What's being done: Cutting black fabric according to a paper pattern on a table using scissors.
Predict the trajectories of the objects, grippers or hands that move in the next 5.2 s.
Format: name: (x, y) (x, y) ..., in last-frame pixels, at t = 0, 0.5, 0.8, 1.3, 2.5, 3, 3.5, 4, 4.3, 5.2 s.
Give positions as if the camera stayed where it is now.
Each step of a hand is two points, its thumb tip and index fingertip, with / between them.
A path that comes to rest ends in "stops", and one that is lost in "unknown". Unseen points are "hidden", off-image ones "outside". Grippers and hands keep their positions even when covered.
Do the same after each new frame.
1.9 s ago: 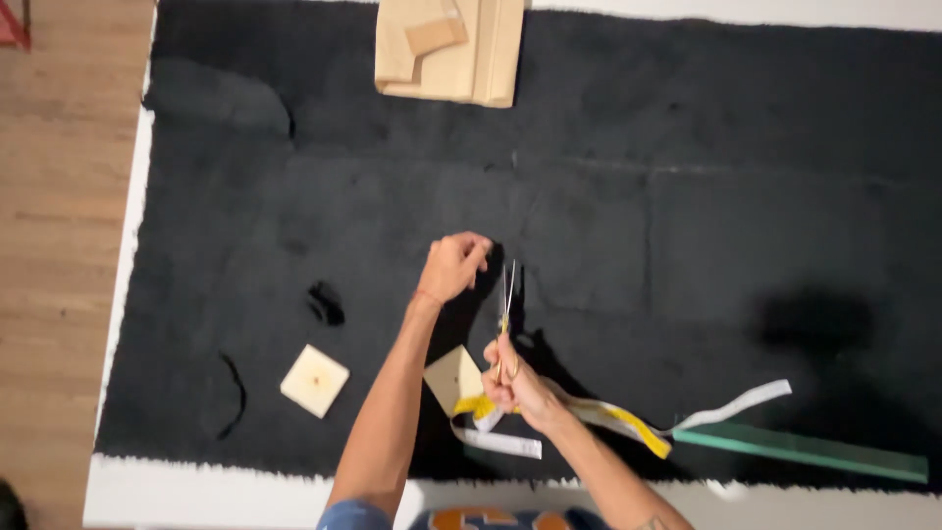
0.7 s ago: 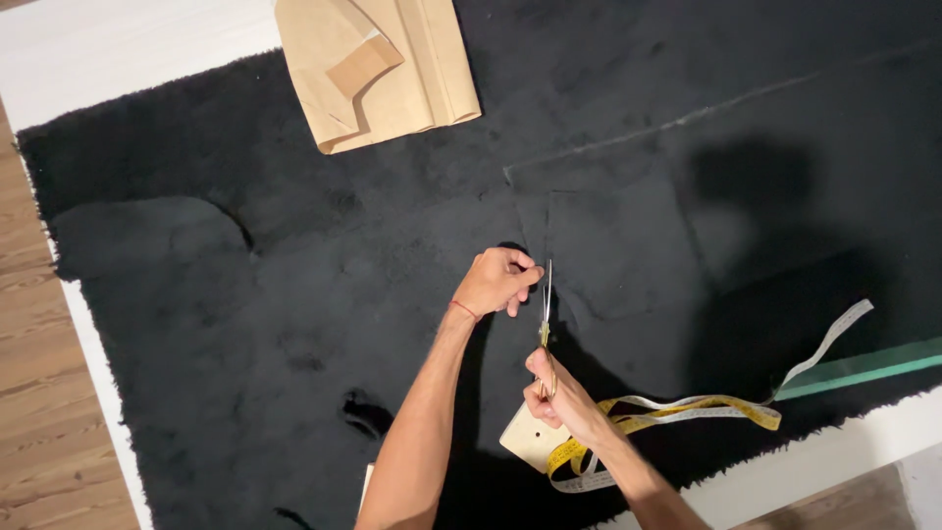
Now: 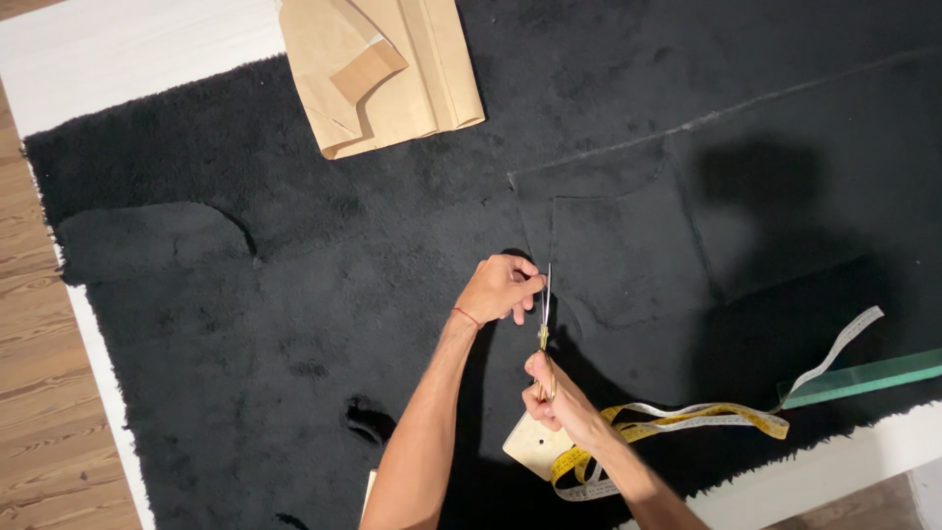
gold-handled scissors: (543, 333) (546, 320) (547, 314) (549, 303) (548, 278) (546, 270) (549, 261) (552, 247) (553, 236) (553, 225)
left hand: (542, 281)/(538, 283) (541, 281)/(538, 284) (541, 281)/(538, 284) (538, 280)/(536, 281) (533, 231)/(533, 244) (538, 235)/(527, 255) stops
right hand: (541, 353)/(532, 380) (536, 345)/(531, 363) (539, 337)/(529, 355) (543, 324)/(535, 347) (544, 299)/(537, 325) (538, 290)/(530, 315) (545, 277)/(533, 305) (541, 265)/(529, 293) (549, 252)/(539, 284) (550, 238)/(542, 270)

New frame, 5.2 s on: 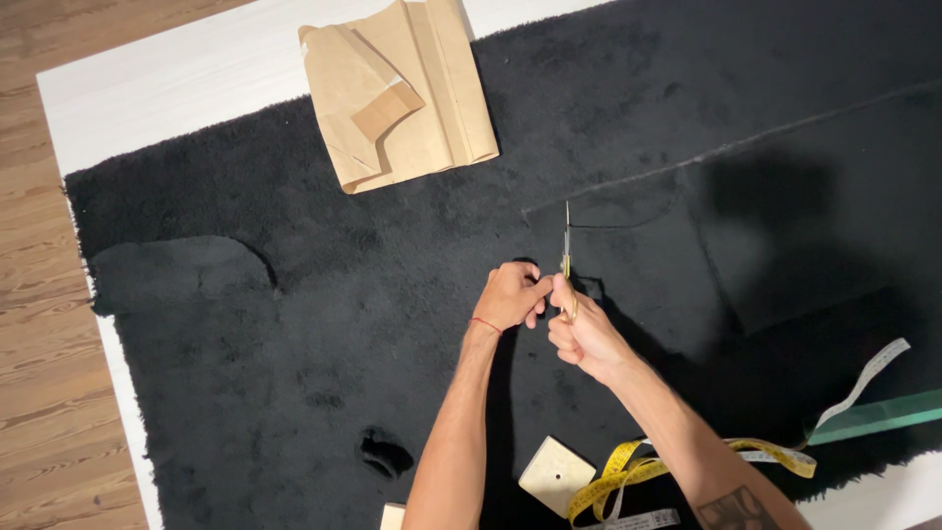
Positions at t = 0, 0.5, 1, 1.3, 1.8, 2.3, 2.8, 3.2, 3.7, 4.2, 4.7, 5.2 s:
gold-handled scissors: (567, 264) (544, 409) (655, 500) (756, 525) outside outside outside outside outside outside outside outside
left hand: (553, 279)/(540, 296) (520, 253)/(508, 258) (618, 278)/(621, 229) (634, 285)/(645, 233) (813, 339)/(808, 279) outside outside outside outside stops
right hand: (564, 277)/(557, 308) (562, 430)/(554, 466) (678, 521)/outside outside outside outside outside outside outside outside outside outside

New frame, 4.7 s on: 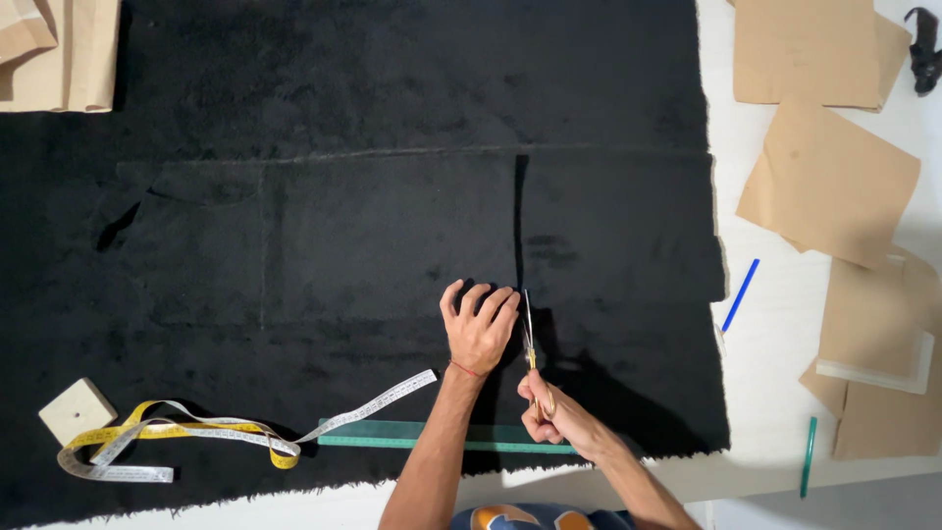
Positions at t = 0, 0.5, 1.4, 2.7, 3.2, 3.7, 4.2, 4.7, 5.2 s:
gold-handled scissors: (530, 353) (524, 338) (525, 337) (615, 367) stops
yellow and white measuring tape: (206, 428) (206, 428) (206, 428) (206, 428) (282, 390) (305, 298) (334, 262) (358, 241) (357, 246)
left hand: (514, 307)/(515, 294) (513, 310)/(514, 296) (514, 311)/(515, 299) (387, 431)/(387, 412) (104, 392)/(107, 383) (54, 271)/(56, 256) (68, 252)/(64, 242) (86, 247)/(81, 245) (76, 252)/(66, 248)
right hand: (535, 371)/(530, 401) (524, 355)/(517, 385) (524, 353)/(522, 379) (465, 444)/(479, 398) (443, 418)/(443, 418) (516, 288)/(517, 276) (518, 259)/(527, 250) (488, 243)/(486, 239) (495, 244)/(490, 245)

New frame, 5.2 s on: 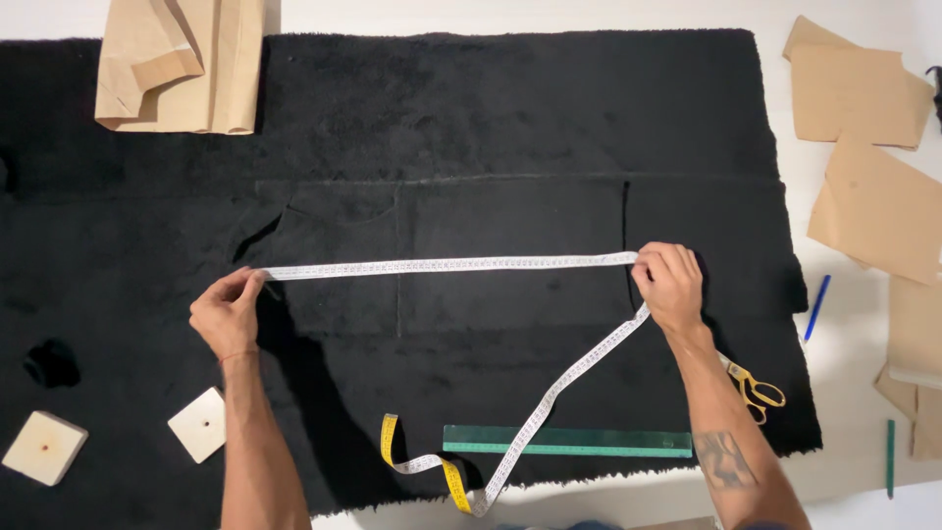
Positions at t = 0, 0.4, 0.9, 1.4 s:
yellow and white measuring tape: (530, 262) (407, 433) (316, 456) (284, 483)
left hand: (256, 272)/(245, 268) (186, 380)/(204, 372) (228, 423)/(222, 415) (466, 412)/(450, 377)
right hand: (639, 262)/(640, 262) (487, 429)/(499, 424) (634, 399)/(637, 374) (757, 431)/(767, 408)

